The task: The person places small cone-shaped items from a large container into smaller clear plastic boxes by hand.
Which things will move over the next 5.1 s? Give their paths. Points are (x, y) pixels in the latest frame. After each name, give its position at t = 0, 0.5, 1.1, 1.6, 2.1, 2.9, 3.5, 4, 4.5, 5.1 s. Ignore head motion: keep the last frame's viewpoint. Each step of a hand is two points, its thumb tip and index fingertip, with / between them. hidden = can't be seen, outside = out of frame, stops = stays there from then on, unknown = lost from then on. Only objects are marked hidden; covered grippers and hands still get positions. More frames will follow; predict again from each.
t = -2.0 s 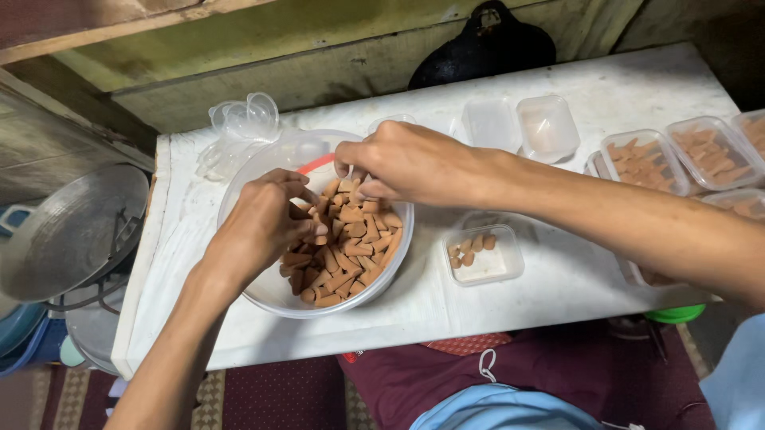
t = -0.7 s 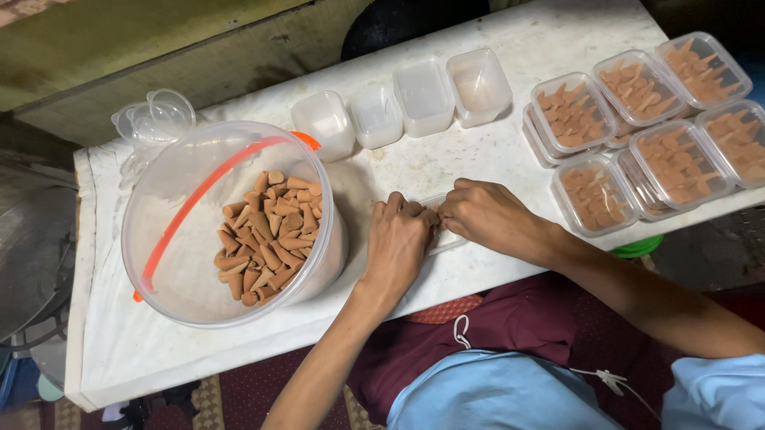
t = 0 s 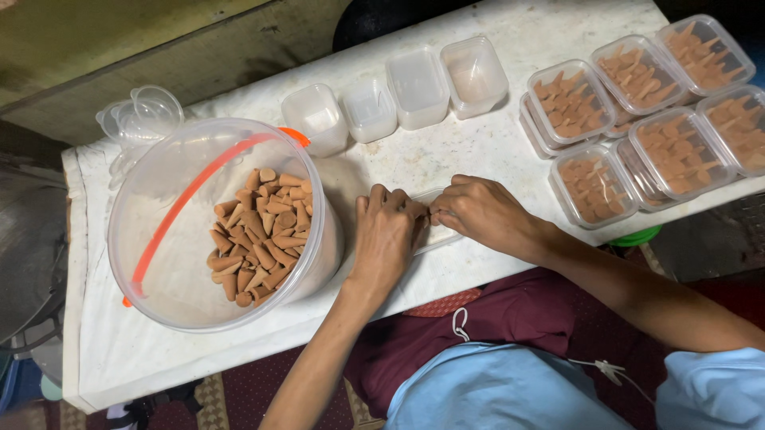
brown cone: hidden hidden hidden hidden hidden hidden hidden hidden (265, 267) (316, 250)
left hand: (423, 224)/(420, 219) (415, 227)/(414, 218) (414, 231)/(417, 224) (187, 178)/(191, 179) (218, 246)/(226, 221) (261, 297)/(261, 285) (263, 301)/(276, 284) (282, 300)/(297, 295) (249, 276)/(254, 273) (322, 249)/(323, 239)
right hand: (439, 215)/(449, 221) (443, 220)/(440, 214) (429, 187)/(430, 185) (267, 208)/(264, 198) (299, 220)/(299, 215) (276, 188)/(284, 182) (268, 178)/(283, 187) (276, 181)/(284, 186) (268, 184)/(273, 188) (295, 150)/(288, 140)

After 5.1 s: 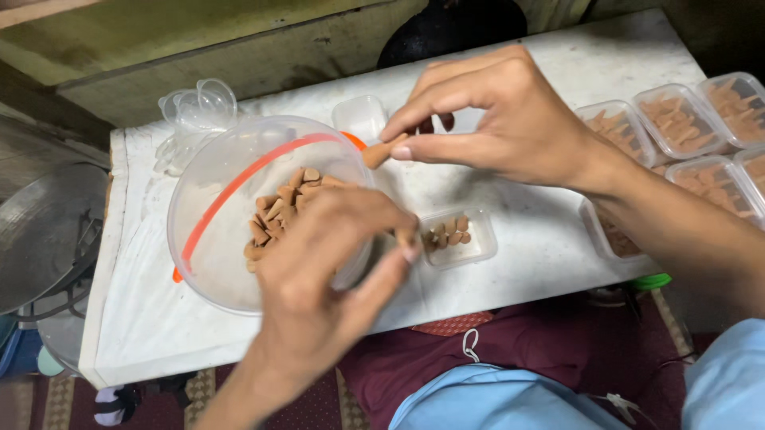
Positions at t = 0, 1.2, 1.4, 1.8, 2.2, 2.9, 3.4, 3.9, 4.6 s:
small clear plastic box with a few cones: (458, 238) (448, 236) (447, 236) (446, 237) (444, 240) (440, 242) (440, 243) (453, 243) (452, 243)
left hand: (412, 237)/(411, 229) (439, 257)/(434, 256) (436, 258)/(430, 249) (426, 258)/(425, 252) (419, 258)/(420, 255) (413, 261)/(421, 248) (409, 269)/(418, 253) (421, 258)/(426, 249) (253, 201)/(254, 184)
right hand: (386, 147)/(380, 137) (456, 249)/(469, 257) (454, 251)/(463, 258) (457, 253)/(460, 256) (455, 252)/(456, 254) (448, 257)/(451, 260) (447, 257)/(443, 258) (472, 214)/(469, 215) (327, 206)/(334, 198)

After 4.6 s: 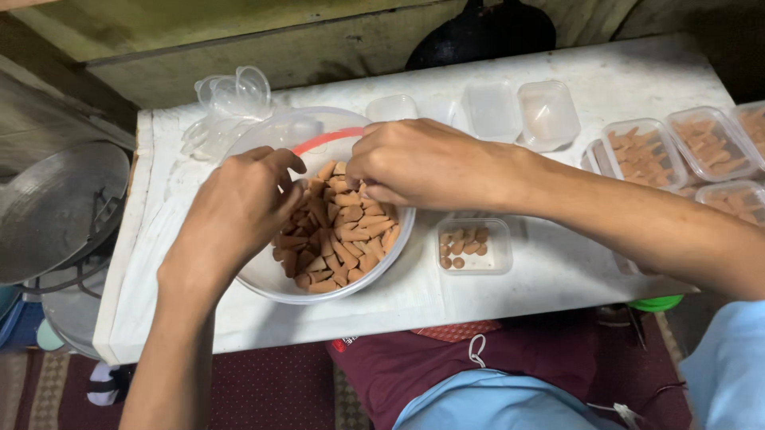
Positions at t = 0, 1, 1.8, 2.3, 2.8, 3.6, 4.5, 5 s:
brown cone: hidden hidden hidden hidden (325, 169) (503, 232) hidden hidden
left hand: (296, 186)/(295, 170) (278, 221)/(286, 219) (295, 219)/(299, 218) (293, 201)/(303, 200) (269, 192)/(278, 196) (485, 253)/(497, 252) (470, 259)/(472, 251) (460, 257)/(462, 255)
right hand: (369, 197)/(376, 190) (355, 175)/(364, 180) (367, 183)/(366, 186) (356, 191)/(351, 185) (351, 192)/(348, 186) (531, 233)/(520, 228) (489, 254)/(490, 257) (492, 254)/(494, 258)

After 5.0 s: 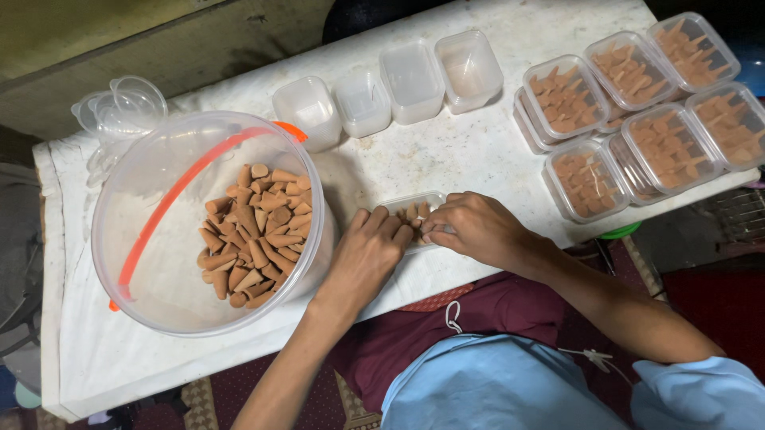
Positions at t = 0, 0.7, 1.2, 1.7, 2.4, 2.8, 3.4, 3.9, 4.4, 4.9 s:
left hand: (400, 241)/(402, 237) (419, 237)/(414, 236) (421, 238)/(417, 232) (420, 234)/(411, 238) (400, 236)/(405, 230) (421, 224)/(419, 214) (419, 226)/(417, 218) (401, 232)/(406, 220) (401, 271)/(415, 248) (169, 202)/(182, 185)
right hand: (431, 231)/(434, 234) (436, 226)/(437, 234) (434, 226)/(434, 230) (432, 227)/(434, 232) (442, 207)/(443, 215) (438, 213)/(436, 217) (435, 216)/(434, 219) (434, 209)/(428, 206) (399, 189)/(394, 179) (243, 211)/(246, 206)

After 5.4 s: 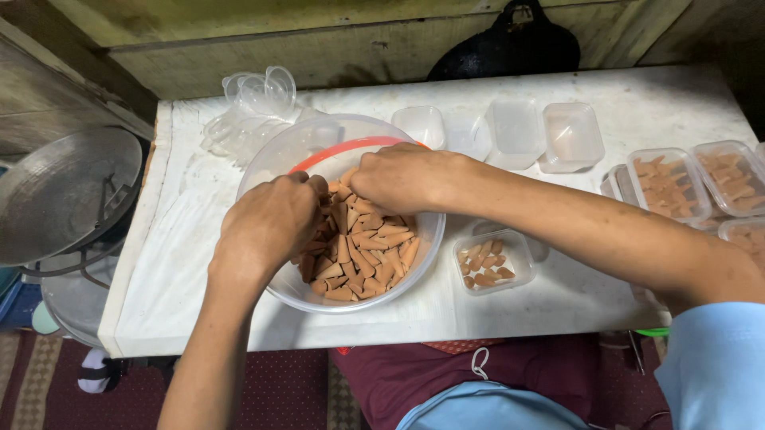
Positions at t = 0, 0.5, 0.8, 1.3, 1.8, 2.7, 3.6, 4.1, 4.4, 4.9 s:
brown cone: hidden hidden hidden hidden hidden hidden hidden (337, 186) (434, 249) (478, 260)
brown cone: hidden hidden hidden hidden hidden hidden hidden (364, 183) (485, 203) (516, 243)
left hand: (298, 227)/(308, 203) (306, 225)/(307, 203) (299, 227)/(307, 201) (301, 223)/(309, 201) (308, 222)/(309, 199) (334, 196)/(363, 173) (325, 188)/(323, 183) (326, 199)/(335, 178) (437, 262)/(437, 218) (478, 267)/(481, 257)
right hand: (386, 207)/(380, 197) (369, 189)/(373, 187) (370, 172)/(371, 173) (360, 187)/(363, 195) (360, 202)/(365, 206) (407, 203)/(408, 196) (406, 207)/(402, 197) (376, 184)/(365, 171) (500, 205)/(476, 176) (521, 247)/(508, 235)

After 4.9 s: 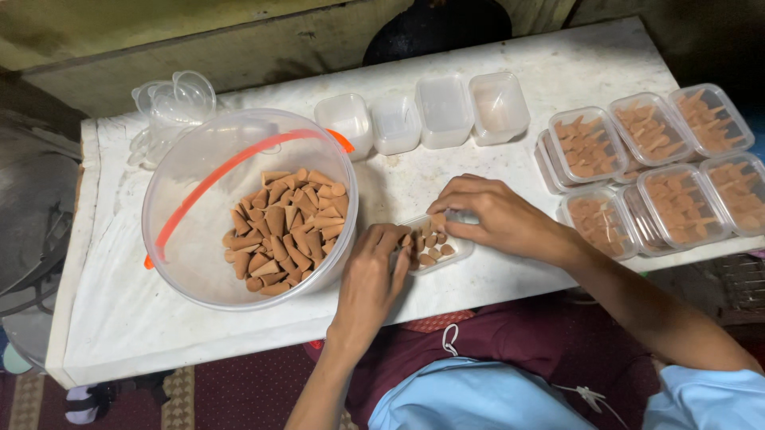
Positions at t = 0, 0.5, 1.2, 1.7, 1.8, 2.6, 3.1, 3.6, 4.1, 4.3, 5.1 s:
brown cone: (438, 221) (426, 231) hidden hidden hidden hidden hidden hidden hidden hidden hidden
left hand: (407, 249)/(409, 239) (414, 247)/(412, 236) (412, 250)/(413, 246) (409, 246)/(411, 241) (408, 250)/(411, 239) (406, 252)/(412, 238) (421, 274)/(434, 255) (249, 204)/(255, 197) (231, 241)/(240, 227) (229, 250)/(235, 229) (219, 236)/(235, 224)
right hand: (442, 225)/(430, 214) (426, 236)/(425, 229) (432, 240)/(432, 240) (432, 237)/(433, 239) (435, 235)/(434, 240) (441, 231)/(435, 231) (445, 207)/(431, 198) (306, 210)/(311, 206) (306, 237)/(296, 237) (324, 239)/(305, 237) (346, 238)/(334, 233)

